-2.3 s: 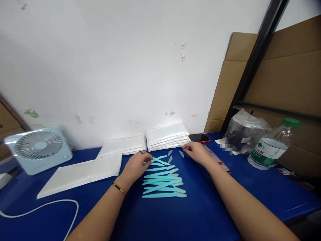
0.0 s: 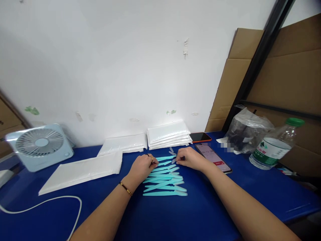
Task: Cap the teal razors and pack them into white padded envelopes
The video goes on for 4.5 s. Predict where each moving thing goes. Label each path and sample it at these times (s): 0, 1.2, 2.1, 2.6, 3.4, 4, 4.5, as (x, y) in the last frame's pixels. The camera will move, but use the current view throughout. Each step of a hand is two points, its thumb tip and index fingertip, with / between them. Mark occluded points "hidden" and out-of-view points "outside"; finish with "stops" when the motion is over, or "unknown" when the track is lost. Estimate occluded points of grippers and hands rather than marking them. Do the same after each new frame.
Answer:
bunch of teal razors: (164, 181) (164, 181) (164, 181) (164, 181) (164, 181) (164, 181) (173, 190)
left hand: (155, 164)/(158, 166) (155, 158)/(156, 161) (153, 156)/(154, 159) (152, 156)/(153, 158) (155, 161)/(155, 162) (161, 163)/(155, 148) (166, 199)/(167, 183)
right hand: (178, 162)/(176, 162) (182, 154)/(178, 153) (179, 148)/(180, 146) (174, 151)/(173, 149) (175, 157)/(174, 158) (169, 159)/(166, 148) (184, 205)/(168, 172)

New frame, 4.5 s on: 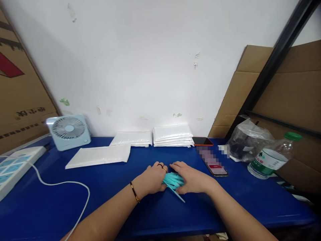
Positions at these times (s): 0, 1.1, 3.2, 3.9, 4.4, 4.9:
bunch of teal razors: (172, 181) (178, 175) (175, 172) (183, 218) (174, 176) (178, 195)
left hand: (165, 186)/(168, 174) (171, 179)/(170, 172) (180, 179)/(180, 180) (177, 185)/(174, 190) (171, 181)/(168, 178) (164, 173)/(169, 172)
right hand: (180, 193)/(169, 166) (180, 187)/(175, 166) (171, 166)/(173, 170) (172, 214)/(173, 219) (180, 178)/(178, 176) (168, 204)/(175, 202)

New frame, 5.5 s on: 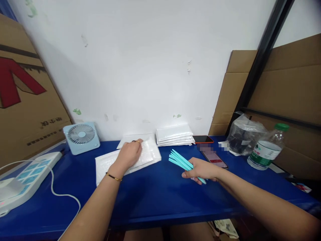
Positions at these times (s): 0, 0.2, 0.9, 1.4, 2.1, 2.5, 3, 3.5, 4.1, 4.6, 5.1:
white padded envelope: (128, 161) (152, 173) (152, 171) (158, 175) (158, 168) (158, 168) (157, 170) (157, 169) (156, 171) (154, 167) (158, 138)
bunch of teal razors: (186, 166) (192, 163) (188, 168) (184, 171) hidden hidden hidden hidden hidden hidden hidden
left hand: (142, 146)/(143, 146) (170, 166)/(167, 153) (165, 177)/(170, 158) (174, 182)/(176, 163) (177, 175)/(175, 154) (177, 181)/(172, 155) (177, 181)/(173, 155) (177, 180)/(173, 155) (176, 176)/(175, 156) (172, 170)/(182, 155) (153, 141)/(148, 128)
right hand: (185, 176)/(194, 178) (191, 174)/(199, 174) (201, 169)/(199, 169) (188, 174)/(175, 160) (179, 144)/(173, 146) (193, 150)/(185, 147) (185, 151)/(180, 147) (183, 155)/(184, 151) (177, 169)/(177, 167) (184, 176)/(176, 166) (179, 133)/(178, 136)

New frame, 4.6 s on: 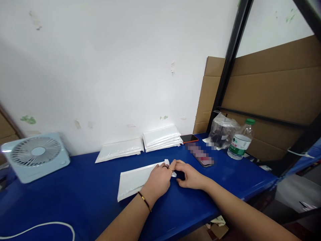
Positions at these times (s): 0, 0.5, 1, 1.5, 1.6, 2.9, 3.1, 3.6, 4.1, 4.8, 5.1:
white padded envelope: (145, 179) (148, 145) (162, 132) stops
white padded envelope: (120, 149) (120, 149) (120, 149) (120, 149) (118, 150) (128, 151) (128, 150) (101, 141) (101, 179) (113, 174) (113, 174)
bunch of teal razors: hidden hidden hidden hidden hidden (159, 166) (158, 169) (156, 173) (155, 177) (166, 185) (166, 185)
left hand: (166, 178)/(175, 160) (142, 149)/(135, 135) (123, 151)/(119, 153) (118, 155)/(117, 155) (115, 154)/(115, 154) (118, 140)/(119, 136) (118, 136)/(117, 132) (97, 123)/(96, 114) (130, 167)/(121, 149) (159, 178)/(157, 176) (156, 169)/(153, 171)
right hand: (179, 182)/(170, 173) (169, 136)/(169, 139) (174, 125)/(175, 126) (141, 151)/(135, 143) (138, 149)/(135, 147) (159, 178)/(155, 157) (157, 178)/(153, 159) unknown

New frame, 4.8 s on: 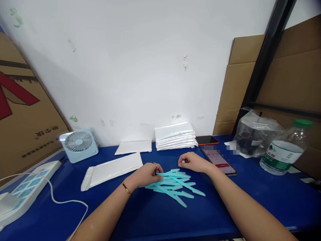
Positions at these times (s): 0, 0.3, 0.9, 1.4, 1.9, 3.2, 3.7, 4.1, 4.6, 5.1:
teal razor: (172, 174) (173, 170) (166, 155) (165, 156) (162, 156) (162, 156) (162, 156) hidden hidden hidden
teal razor: hidden hidden (166, 169) (166, 169) (168, 169) (165, 161) (161, 161) hidden hidden hidden
teal razor: hidden (151, 181) (151, 181) (151, 181) (151, 181) (151, 181) (149, 177) (162, 162) hidden hidden
teal razor: hidden hidden hidden hidden hidden (170, 176) (170, 176) (170, 176) (171, 171) (165, 162)
left hand: (163, 178)/(163, 175) (162, 169)/(160, 170) (157, 157)/(156, 159) (155, 158)/(155, 160) (159, 164)/(157, 165) (155, 163)/(153, 163) (154, 177)/(152, 177) (158, 164)/(157, 166) (163, 173)/(160, 173) (166, 169)/(167, 165)
right hand: (181, 168)/(180, 167) (177, 164)/(177, 165) (178, 157)/(179, 157) (180, 155)/(181, 156) (178, 169)/(179, 168) (181, 157)/(182, 157) (170, 167)/(171, 167) (171, 163)/(172, 164) (182, 172)/(183, 170) (184, 157)/(184, 158)

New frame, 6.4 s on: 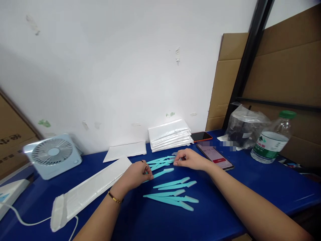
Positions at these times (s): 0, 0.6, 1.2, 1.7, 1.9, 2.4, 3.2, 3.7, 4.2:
teal razor: (172, 183) (172, 183) (163, 169) hidden hidden hidden hidden hidden hidden
teal razor: (178, 186) (178, 186) (178, 186) (170, 173) (163, 170) hidden hidden hidden hidden
teal razor: (165, 194) (165, 194) (165, 194) (165, 194) (165, 194) (170, 181) hidden hidden hidden
teal razor: (177, 199) (177, 199) (177, 199) (177, 199) (177, 199) (177, 199) (168, 184) (173, 181) (162, 174)
left hand: (152, 178)/(150, 179) (162, 177)/(160, 175) (156, 171)/(154, 169) (157, 172)/(156, 175) (154, 169)/(152, 169) (162, 182)/(161, 183) (164, 185)/(162, 189) (166, 186)/(162, 187) (156, 172)/(154, 173)
right hand: (175, 164)/(175, 164) (180, 156)/(181, 156) (181, 161)/(181, 159) (186, 174)/(186, 171) (182, 161)/(183, 159) (179, 178)/(179, 175) (184, 173)/(183, 171) (182, 174)/(181, 172) (179, 167)/(180, 169)

